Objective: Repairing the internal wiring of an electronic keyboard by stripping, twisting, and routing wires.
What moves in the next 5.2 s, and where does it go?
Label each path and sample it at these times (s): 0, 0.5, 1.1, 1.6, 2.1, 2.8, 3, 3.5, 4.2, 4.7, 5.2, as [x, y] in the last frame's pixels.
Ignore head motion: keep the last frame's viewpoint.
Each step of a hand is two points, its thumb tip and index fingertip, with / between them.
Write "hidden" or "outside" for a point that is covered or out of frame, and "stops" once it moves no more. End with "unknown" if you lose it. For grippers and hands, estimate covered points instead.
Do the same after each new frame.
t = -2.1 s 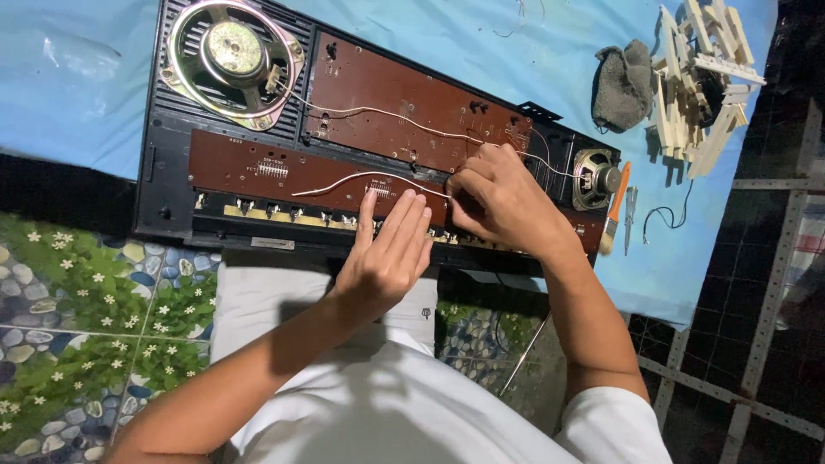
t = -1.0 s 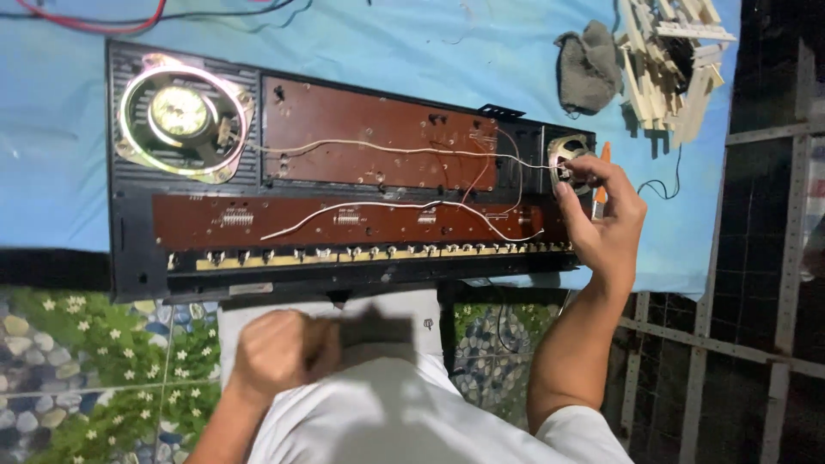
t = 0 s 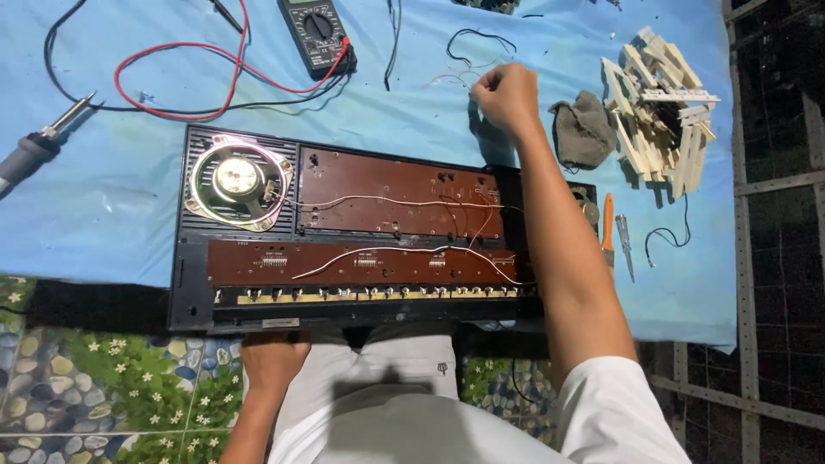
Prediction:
short thin white wire: [469, 80] [478, 73] [482, 216] [430, 383] [447, 359] [471, 366] [405, 341] [426, 351] [447, 393] [435, 395] [432, 391]
left hand: [300, 323]/[285, 307] [301, 327]/[286, 306] [335, 376]/[327, 395] [416, 386]/[414, 378] [425, 376]/[417, 380] [426, 398]/[415, 414] [390, 416]/[398, 394] [418, 423]/[411, 428] [406, 409]/[406, 403] [414, 409]/[416, 395] [415, 402]/[411, 401]
right hand: [483, 90]/[486, 93] [490, 86]/[491, 84] [503, 218]/[506, 206] [438, 365]/[443, 363] [471, 337]/[476, 340] [519, 337]/[517, 344] [549, 331]/[553, 337] [428, 415]/[421, 397] [461, 395]/[462, 383] [446, 403]/[439, 391] [439, 400]/[436, 387]

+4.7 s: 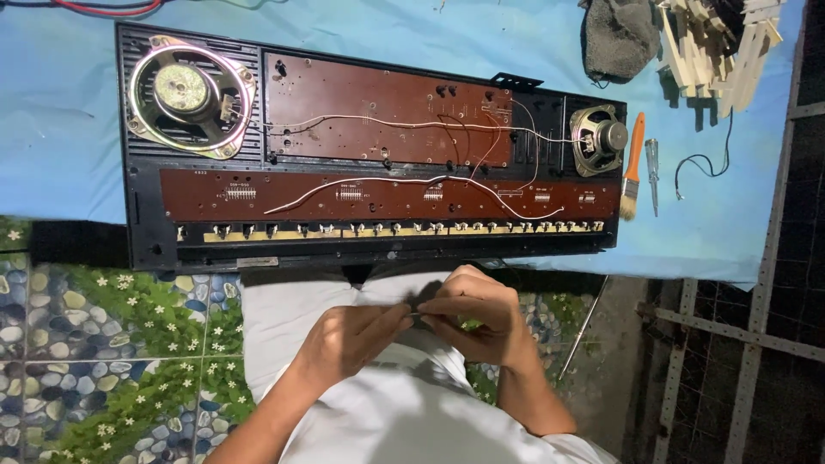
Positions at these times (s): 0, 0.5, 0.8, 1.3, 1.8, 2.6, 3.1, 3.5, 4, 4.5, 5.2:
short thin white wire: [416, 314] [414, 311] [415, 310] [432, 240] [416, 209] [405, 205] stops
left hand: [399, 327]/[400, 314] [400, 320]/[395, 320] [400, 320]/[399, 317] [373, 301]/[382, 303] [375, 301]/[375, 297] [371, 297]/[369, 295] stops
right hand: [429, 322]/[421, 310] [422, 319]/[418, 306] [425, 318]/[422, 304] [446, 236]/[443, 234] [422, 209]/[417, 207] [415, 203]/[408, 201] [409, 206]/[402, 205] [414, 205]/[407, 204] [413, 205]/[407, 207] [412, 202]/[406, 202] [406, 201]/[404, 199]

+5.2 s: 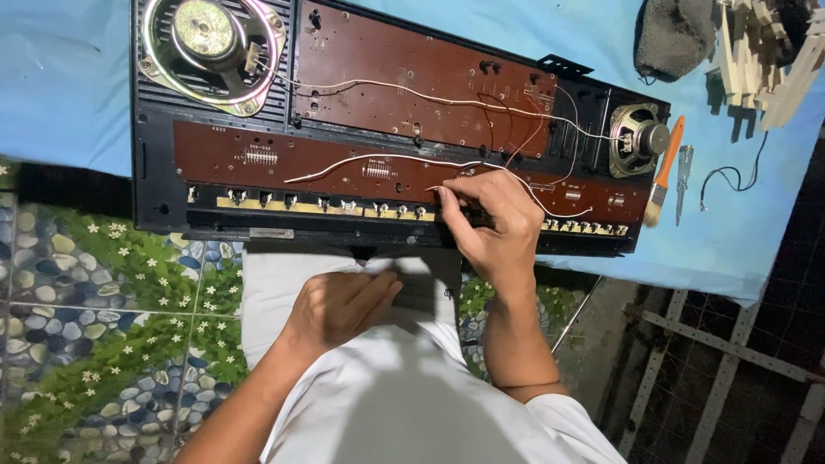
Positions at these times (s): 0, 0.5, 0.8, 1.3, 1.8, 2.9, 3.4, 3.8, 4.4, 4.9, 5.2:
short thin white wire: [438, 188] [438, 186] [442, 192] [461, 217] [471, 236] [473, 240] [463, 259] [475, 216] [450, 199] stops
left hand: [389, 282]/[390, 276] [393, 274]/[399, 254] [410, 245]/[418, 214] [421, 220]/[426, 194] [430, 231]/[439, 218] [432, 255]/[440, 241] [429, 256]/[440, 241] [368, 237]/[387, 219] [362, 214]/[365, 191] [368, 213]/[371, 197] [368, 216]/[371, 198]
right hand: [445, 185]/[443, 183] [444, 184]/[445, 182] [441, 188]/[441, 186] [446, 208]/[448, 206] [466, 234]/[469, 233] [459, 239]/[461, 237] [446, 249]/[449, 250] [458, 201]/[456, 200] [441, 189]/[441, 189] stops

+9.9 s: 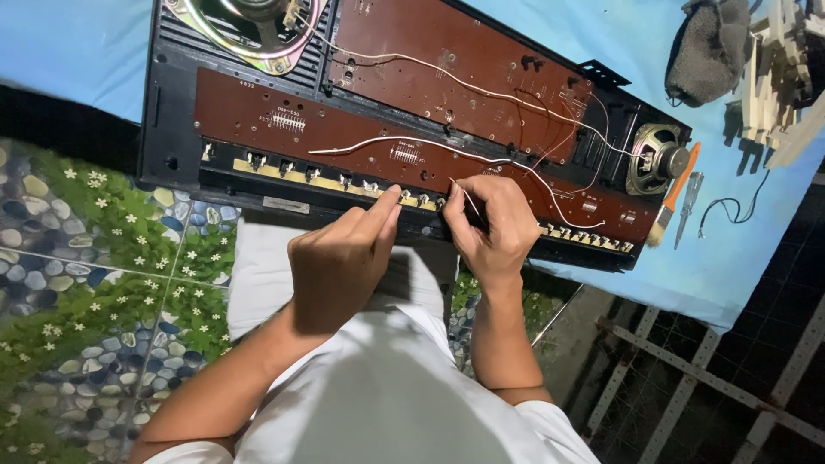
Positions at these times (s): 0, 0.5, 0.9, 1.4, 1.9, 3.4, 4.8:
short thin white wire: [468, 196] [466, 191] [466, 190] [466, 193] [459, 194] [478, 162] [471, 147]
left hand: [393, 209]/[395, 186] [392, 209]/[396, 186] [392, 208]/[396, 185] [394, 207]/[398, 186] [442, 212]/[446, 183] [450, 208]/[455, 173] [448, 209]/[454, 172]
right hand: [459, 179]/[459, 183] [459, 179]/[456, 181] [458, 176]/[455, 180] [455, 180]/[454, 180] [456, 192]/[457, 175] [493, 117]/[477, 107] [466, 104]/[461, 104]

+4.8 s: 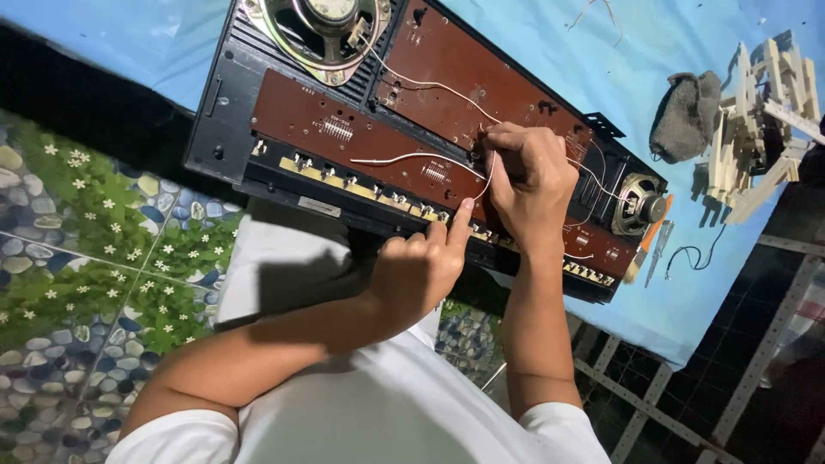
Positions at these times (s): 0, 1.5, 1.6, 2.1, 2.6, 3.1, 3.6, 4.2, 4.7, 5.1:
short thin white wire: [489, 179] [485, 174] [484, 174] [482, 173] [480, 172] [478, 171] [478, 169] [478, 167] [473, 186] [465, 179]
left hand: [458, 232]/[470, 199] [455, 230]/[468, 199] [456, 231]/[468, 198] [457, 231]/[468, 198] [452, 233]/[467, 198] [453, 231]/[467, 198] [454, 233]/[466, 199] [455, 231]/[467, 198] [454, 230]/[460, 199] [437, 266]/[441, 233]
right hand: [490, 142]/[488, 141] [486, 133]/[483, 128] [484, 133]/[483, 128] [484, 130]/[483, 126] [484, 128]/[485, 126] [482, 127]/[484, 126] [481, 129]/[480, 129] [476, 130]/[482, 130] [479, 139]/[473, 128] [490, 139]/[475, 120]

